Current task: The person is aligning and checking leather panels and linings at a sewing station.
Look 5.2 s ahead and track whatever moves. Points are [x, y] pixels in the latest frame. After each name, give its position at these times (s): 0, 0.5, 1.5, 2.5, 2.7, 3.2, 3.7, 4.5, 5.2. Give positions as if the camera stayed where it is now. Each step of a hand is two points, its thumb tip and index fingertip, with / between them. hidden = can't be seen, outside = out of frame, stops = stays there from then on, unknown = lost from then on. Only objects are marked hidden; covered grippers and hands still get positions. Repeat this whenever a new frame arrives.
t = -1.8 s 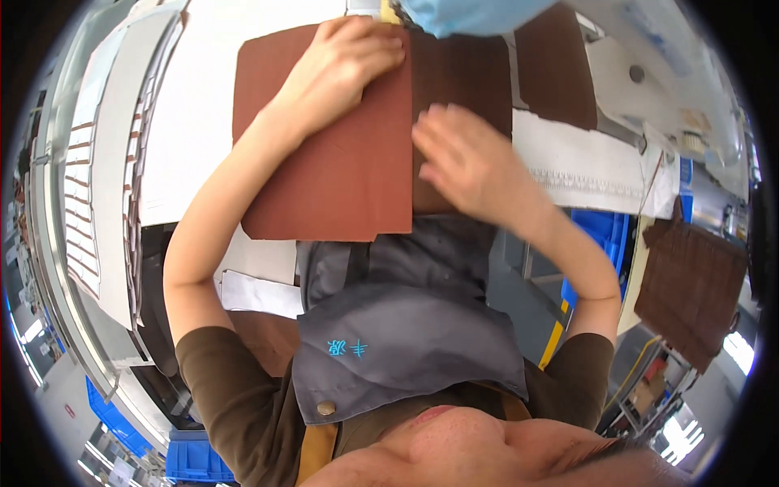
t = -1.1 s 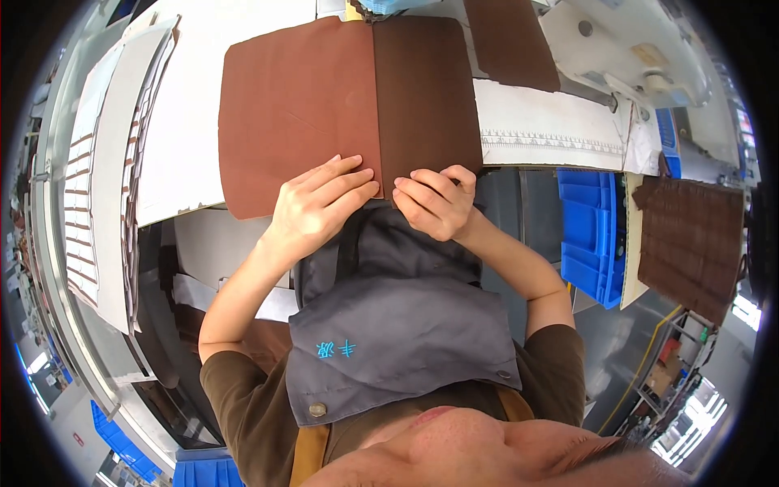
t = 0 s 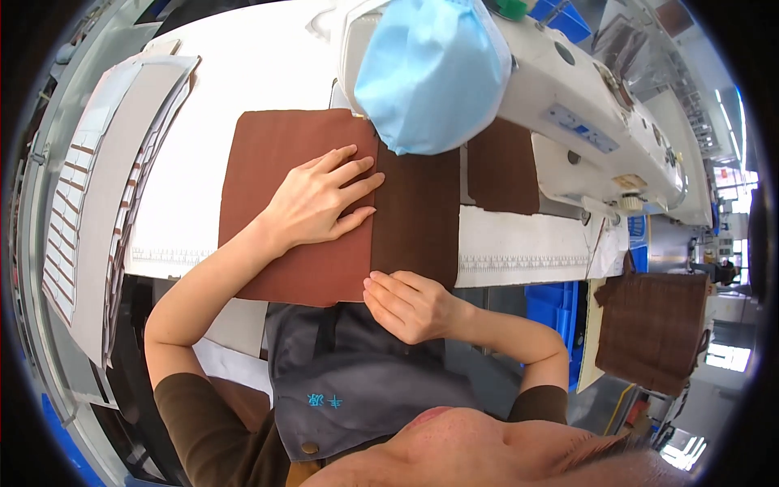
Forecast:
reddish-brown leather panel: [296, 205] [295, 159] [291, 105] [294, 76] [301, 56] [260, 95] [192, 238] [172, 331] hidden
dark brown lining piece: [416, 209] [418, 199] hidden hidden hidden [327, 65] [219, 214] [165, 371] hidden
dark brown lining piece: [502, 168] [502, 168] [502, 168] [495, 184] [496, 188] [447, 224] [437, 243] [431, 244] [434, 219]
left hand: [366, 206]/[377, 176] [365, 196]/[377, 171] [334, 180]/[359, 177] [342, 135]/[362, 137] [353, 87]/[359, 82] [282, 39]/[256, 39] [207, 246]/[152, 221] [169, 354]/[158, 362] [108, 130]/[96, 145]
right hand: [381, 302]/[377, 293] [382, 264]/[378, 253] [389, 182]/[390, 179] [504, 160]/[507, 159] [508, 165]/[513, 165] [451, 218]/[453, 197] [264, 293]/[257, 262] [412, 206]/[406, 183] [386, 262]/[377, 243]

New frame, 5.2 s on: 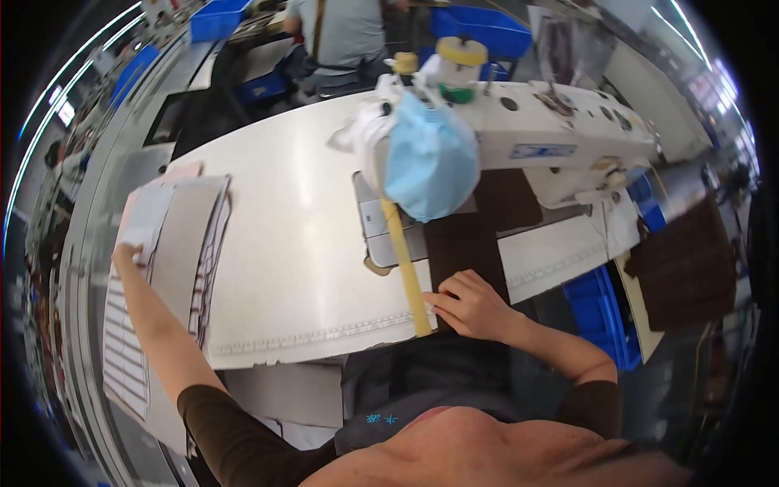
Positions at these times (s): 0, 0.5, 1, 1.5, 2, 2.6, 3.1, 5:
reddish-brown leather panel: [146, 222] [143, 223] [330, 283] [329, 303] [374, 300] [370, 295] [369, 297] [352, 277]
dark brown lining piece: [466, 262] [477, 258] [465, 277] [454, 273] [459, 275] [459, 274] [457, 276] [451, 262]
left hand: [148, 242]/[138, 256] [117, 202]/[117, 179] [379, 300]/[380, 288] [346, 233]/[342, 226] [375, 228]/[394, 221] [365, 227]/[393, 220] [371, 226]/[395, 218] [412, 260]/[411, 238]
right hand: [439, 308]/[429, 295] [429, 293]/[424, 265] [434, 273]/[422, 252] [425, 251]/[414, 222] [425, 248]/[413, 223] [426, 249]/[415, 225] [426, 256]/[417, 236] [439, 342]/[437, 336]

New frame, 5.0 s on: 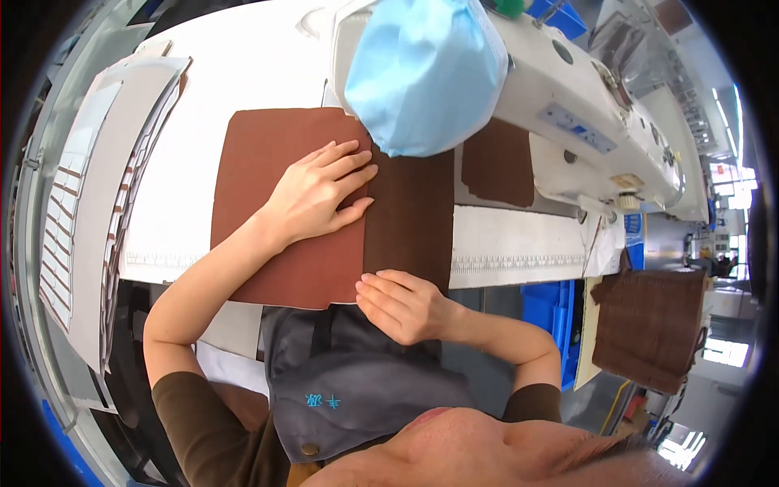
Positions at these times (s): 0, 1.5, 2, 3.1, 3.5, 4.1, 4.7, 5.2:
reddish-brown leather panel: [286, 201] [283, 104] [278, 79] [253, 97] [204, 194] [184, 319] [231, 361] [235, 350]
dark brown lining piece: [410, 213] hidden hidden hidden [276, 160] [194, 368] [229, 414] [226, 408]
dark brown lining piece: [498, 164] [498, 164] [498, 164] [475, 178] [457, 197] [457, 197] [457, 197] [466, 189]
left hand: [364, 196]/[371, 169] [335, 183]/[354, 177] [337, 149]/[354, 140] [268, 41]/[246, 18] [223, 127]/[205, 117] [194, 353]/[181, 339] [211, 395]/[206, 401] [244, 370]/[237, 376]
right hand: [371, 304]/[370, 297] [380, 176]/[378, 172] [390, 164]/[381, 146] [472, 214]/[481, 209] [375, 261]/[381, 235] [258, 393]/[221, 369] [346, 248]/[332, 235] [412, 210]/[405, 198]

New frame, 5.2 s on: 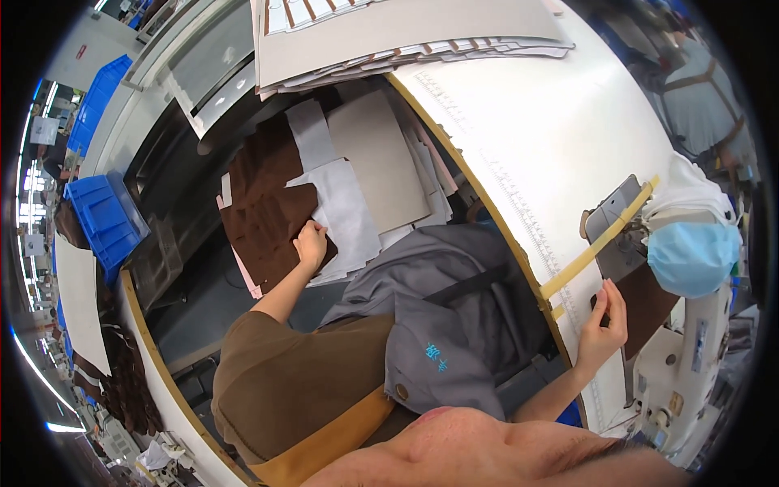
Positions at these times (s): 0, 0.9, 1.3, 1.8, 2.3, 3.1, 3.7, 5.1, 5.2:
dark brown lining piece: [278, 234] [295, 228] stops
reddish-brown leather panel: hidden outside outside outside outside [536, 184] [541, 220] [540, 221] [556, 218]
dark brown lining piece: [633, 314] [592, 298] [583, 319] [581, 312] [583, 312] [585, 299] [584, 300] [602, 288] [598, 295]
left hand: [327, 232]/[316, 228] outside outside outside outside [576, 226]/[585, 214] [604, 216]/[607, 220] [589, 220]/[601, 235] [566, 246]/[581, 258]
right hand: [606, 292]/[608, 282] [574, 310]/[589, 290] [559, 318]/[568, 298] [561, 305]/[574, 283] [561, 302]/[575, 281] [585, 275]/[609, 252] [596, 266]/[615, 244] [572, 292]/[587, 277] [545, 315]/[565, 298]

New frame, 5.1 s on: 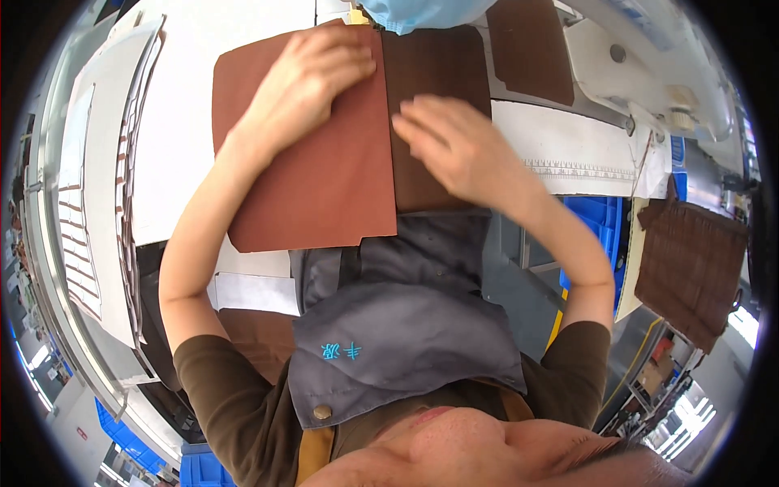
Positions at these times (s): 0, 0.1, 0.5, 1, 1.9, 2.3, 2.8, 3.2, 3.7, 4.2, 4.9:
reddish-brown leather panel: [310, 149] [308, 134] [294, 137] [288, 166] stops
dark brown lining piece: [438, 103] [444, 113] [436, 108] hidden hidden hidden hidden hidden hidden [439, 124] [439, 124]
brown fabric with white strips: hidden hidden hidden outside outside outside outside outside outside outside [340, 448]
left hand: [335, 82]/[365, 70] [348, 136]/[374, 120] [353, 228]/[358, 211] [250, 434]/[250, 435] outside outside outside outside outside outside [282, 329]/[286, 318]
right hand: [419, 147]/[408, 119] [426, 196]/[416, 167] [410, 227]/[410, 197] [281, 252]/[279, 248] [297, 183]/[299, 165] [298, 186]/[299, 168] [299, 186]/[298, 167] [300, 186]/[300, 169] [300, 188]/[299, 173] [297, 406]/[253, 386] [397, 348]/[395, 339]

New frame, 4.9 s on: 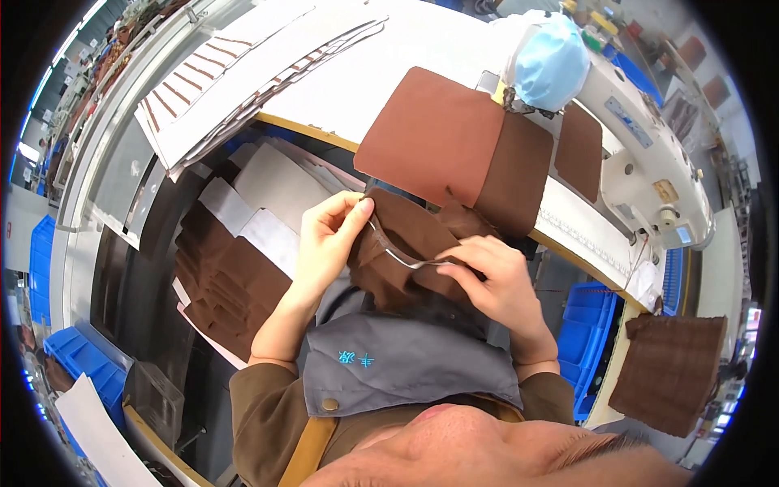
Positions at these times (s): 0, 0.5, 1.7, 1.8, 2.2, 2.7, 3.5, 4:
brown fabric with white strips: [411, 253] [363, 219] [373, 193] [374, 194] [372, 193] [372, 193] [386, 176] [409, 161]
left hand: [373, 205]/[377, 203] [363, 235]/[363, 227] [380, 238]/[375, 218] [379, 238]/[376, 222] [379, 238]/[377, 224] [378, 240]/[377, 224] [351, 239]/[349, 229] [278, 215]/[276, 212]
right hand: [446, 272]/[450, 260] [399, 278]/[395, 273] [394, 228]/[401, 225] [394, 230]/[402, 228] [393, 231]/[391, 224] [390, 235]/[388, 229] [392, 247]/[393, 239] [435, 255]/[435, 249]

